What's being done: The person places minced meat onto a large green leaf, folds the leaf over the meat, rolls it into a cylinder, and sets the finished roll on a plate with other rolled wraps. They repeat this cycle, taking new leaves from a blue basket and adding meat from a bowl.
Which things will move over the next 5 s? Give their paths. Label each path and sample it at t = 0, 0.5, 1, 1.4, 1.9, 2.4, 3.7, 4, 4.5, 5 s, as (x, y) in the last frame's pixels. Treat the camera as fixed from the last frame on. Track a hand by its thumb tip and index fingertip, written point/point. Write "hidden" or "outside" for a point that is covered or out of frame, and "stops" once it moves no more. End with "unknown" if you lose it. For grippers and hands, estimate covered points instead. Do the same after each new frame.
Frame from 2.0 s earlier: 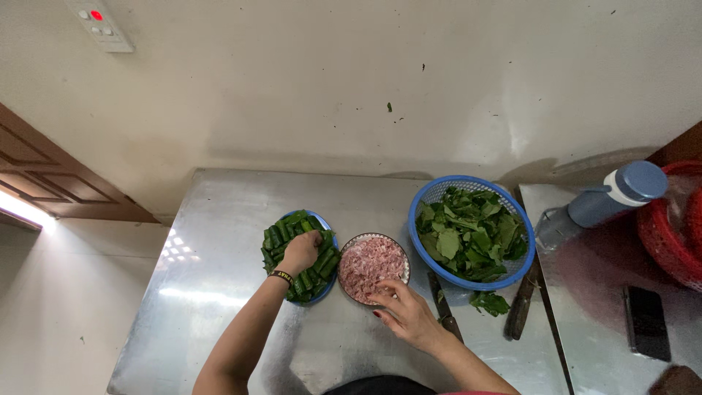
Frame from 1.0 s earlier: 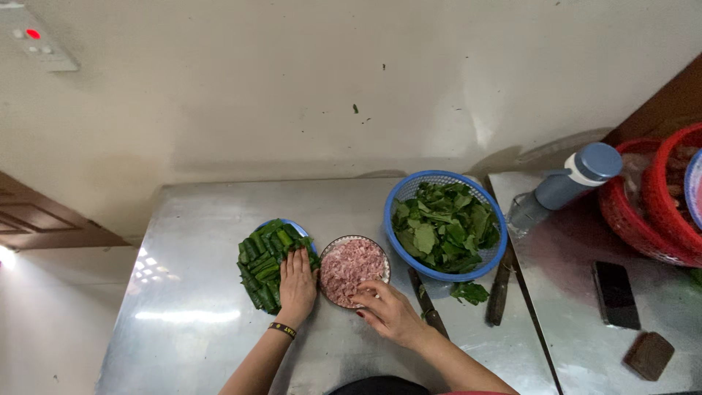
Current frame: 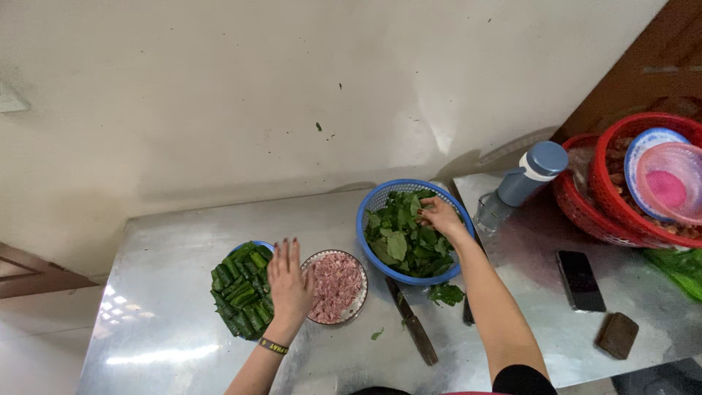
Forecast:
green wrapping leaf: (422, 214) (382, 246) (360, 246) (367, 250) (363, 267) (366, 281) (290, 326) (274, 318) (281, 314) (331, 317)
left hand: (313, 266)/(294, 240) (372, 242)/(374, 240) (347, 244)/(343, 241) (358, 260)/(358, 254) (358, 268)/(362, 265) (349, 261)/(355, 259) (285, 309)/(287, 298) (274, 312)/(276, 303) (283, 308)/(285, 300) (330, 300)/(333, 296)
right hand: (416, 206)/(414, 197) (393, 243)/(386, 239) (377, 253)/(372, 241) (383, 248)/(376, 239) (377, 257)/(374, 253) (381, 277)/(363, 265) (329, 312)/(325, 304) (315, 314)/(306, 292) (314, 308)/(309, 295) (332, 294)/(325, 294)

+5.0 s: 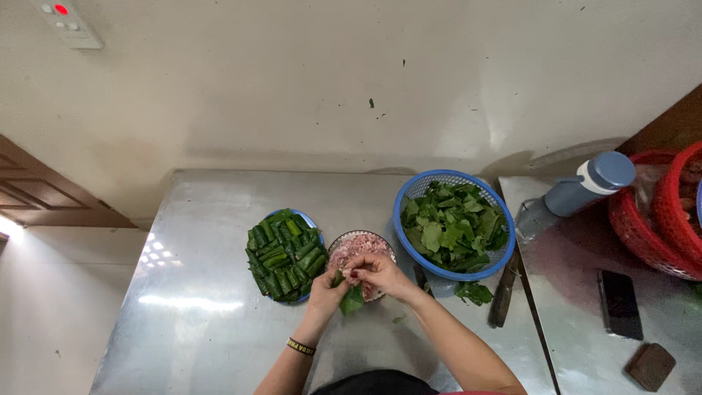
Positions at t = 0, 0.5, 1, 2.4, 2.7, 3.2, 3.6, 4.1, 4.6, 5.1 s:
green wrapping leaf: (349, 294) (363, 284) (332, 270) (360, 284) (356, 277) (356, 282) (363, 286) (366, 286) (364, 285) (362, 278)
portion of minced meat: (348, 272) (361, 263) (329, 252) (360, 261) (358, 259) (356, 262) (362, 267) (361, 266) (363, 266) (365, 258)
left hand: (350, 278)/(353, 274) (364, 269)/(371, 259) (330, 252)/(334, 246) (355, 264)/(361, 258) (351, 261)/(357, 253) (349, 267)/(354, 254) (347, 262)/(357, 256) (357, 272)/(361, 259) (353, 267)/(364, 259) (357, 262)/(365, 253)
right hand: (354, 273)/(347, 271) (368, 270)/(362, 260) (355, 304)/(353, 289) (368, 278)/(369, 261) (379, 260)/(373, 253) (371, 258)/(367, 237) (371, 273)/(370, 250) (380, 270)/(370, 260) (375, 268)/(365, 261) (377, 258)/(371, 241)

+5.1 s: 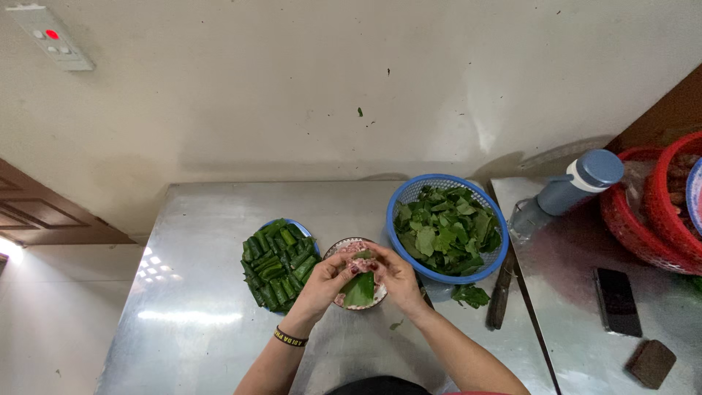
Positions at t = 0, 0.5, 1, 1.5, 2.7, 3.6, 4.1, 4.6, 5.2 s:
green wrapping leaf: (360, 284) (364, 276) (367, 264) (367, 265) (367, 263) (300, 241) (293, 239) hidden hidden
left hand: (354, 269)/(362, 259) (349, 266)/(362, 263) (362, 272)/(368, 260) (372, 270)/(367, 272) (365, 264)/(369, 265) (299, 242)/(309, 233) (288, 243)/(294, 233) (290, 246)/(287, 237) (344, 237)/(343, 227)
right hand: (374, 264)/(367, 247) (375, 276)/(363, 260) (380, 272)/(372, 263) (381, 270)/(379, 269) (375, 284)/(373, 273) (371, 302)/(363, 284) (368, 299)/(360, 282) (470, 213)/(474, 205) (462, 192)/(467, 192)

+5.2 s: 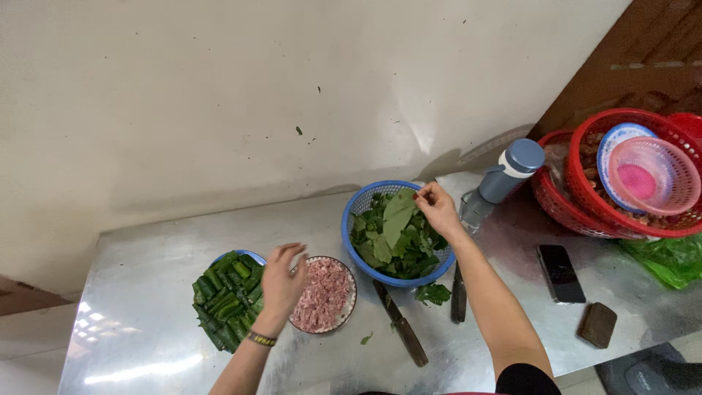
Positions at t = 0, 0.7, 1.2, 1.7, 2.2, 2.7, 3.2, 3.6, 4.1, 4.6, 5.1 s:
dark-handled kitchen knife: (460, 285) (460, 285) (460, 285) (460, 285) (460, 285) (460, 285) (460, 285) (460, 285) (460, 285) (464, 281) (466, 270)
large green leaf: (398, 215) (371, 231) (372, 231) (364, 217) (376, 246) (374, 238) (375, 237) (375, 230) (357, 210) (359, 218) (364, 223)
left hand: (305, 257)/(303, 246) (372, 216)/(373, 213) (360, 215)/(358, 206) (353, 208)/(346, 201) (377, 237)/(378, 231) (373, 214)/(373, 218) (372, 200)/(373, 206) (374, 206)/(373, 208) (363, 205)/(352, 199) (370, 213)/(366, 205) (377, 220)/(375, 215)
right hand: (412, 193)/(418, 192) (380, 223)/(378, 209) (389, 219)/(384, 207) (375, 225)/(370, 219) (385, 229)/(372, 208) (374, 218)/(378, 217) (383, 210)/(384, 205) (397, 202)/(399, 199) (418, 191)/(425, 177) (441, 276)/(463, 261) (448, 246)/(445, 228)

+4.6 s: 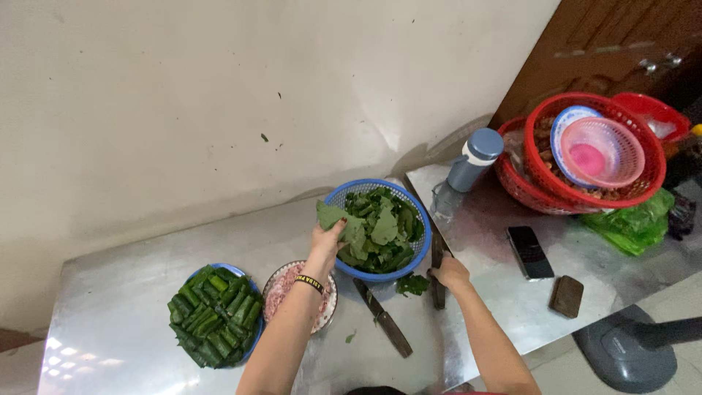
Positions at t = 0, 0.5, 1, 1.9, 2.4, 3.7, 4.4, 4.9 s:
dark-handled kitchen knife: (438, 269) (432, 258) (368, 233) (394, 252) (387, 258) stops
large green leaf: (337, 219) (342, 224) (338, 217) (302, 212) (293, 221) (319, 222) (322, 237) (322, 273)
left hand: (347, 213)/(342, 206) (354, 220)/(352, 215) (353, 223)/(354, 219) (310, 214)/(310, 211) (299, 224)/(299, 220) (334, 236)/(323, 223) (326, 244)/(330, 240) (312, 257)/(323, 259)
right hand: (423, 268)/(442, 250) (425, 238)/(422, 221) (371, 245)/(365, 223) (392, 243)/(398, 240) (359, 200)/(366, 197) (345, 222)/(342, 224) (362, 217)/(361, 212) (324, 249)/(319, 243)

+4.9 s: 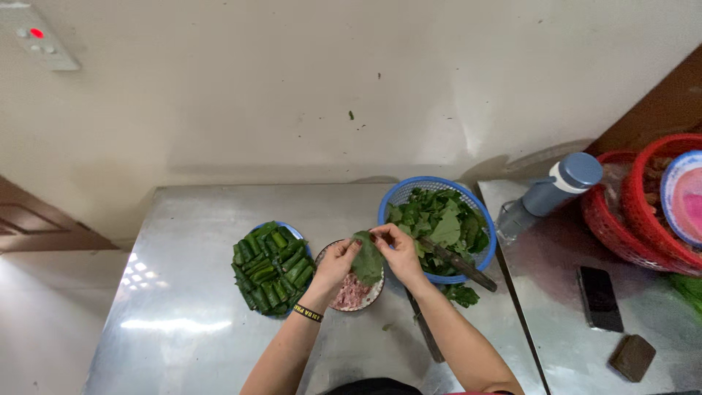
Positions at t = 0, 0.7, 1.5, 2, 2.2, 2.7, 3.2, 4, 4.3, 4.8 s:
large green leaf: (366, 258) (345, 264) (327, 273) (327, 270) (335, 278) (345, 281) (347, 278) (332, 275) (343, 285) (345, 290)
portion of minced meat: hidden hidden (356, 264) (351, 266) (347, 262) (341, 256) (341, 253) (329, 258) (341, 263) (339, 266)
left hand: (360, 240)/(369, 245) (340, 251)/(345, 250) (324, 258)/(328, 258) (322, 261)/(324, 257) (335, 267)/(336, 258) (337, 259)/(348, 257) (343, 260)/(349, 252) (331, 263)/(332, 251) (344, 272)/(344, 257) (336, 271)/(349, 262)
right hand: (374, 236)/(370, 229) (358, 237)/(353, 235) (355, 271)/(359, 248) (350, 273)/(349, 264) (349, 270)/(344, 263) (349, 266)/(345, 255) (356, 260)/(347, 247) (360, 255)/(358, 252) (351, 262)/(345, 260) (344, 275)/(338, 261)

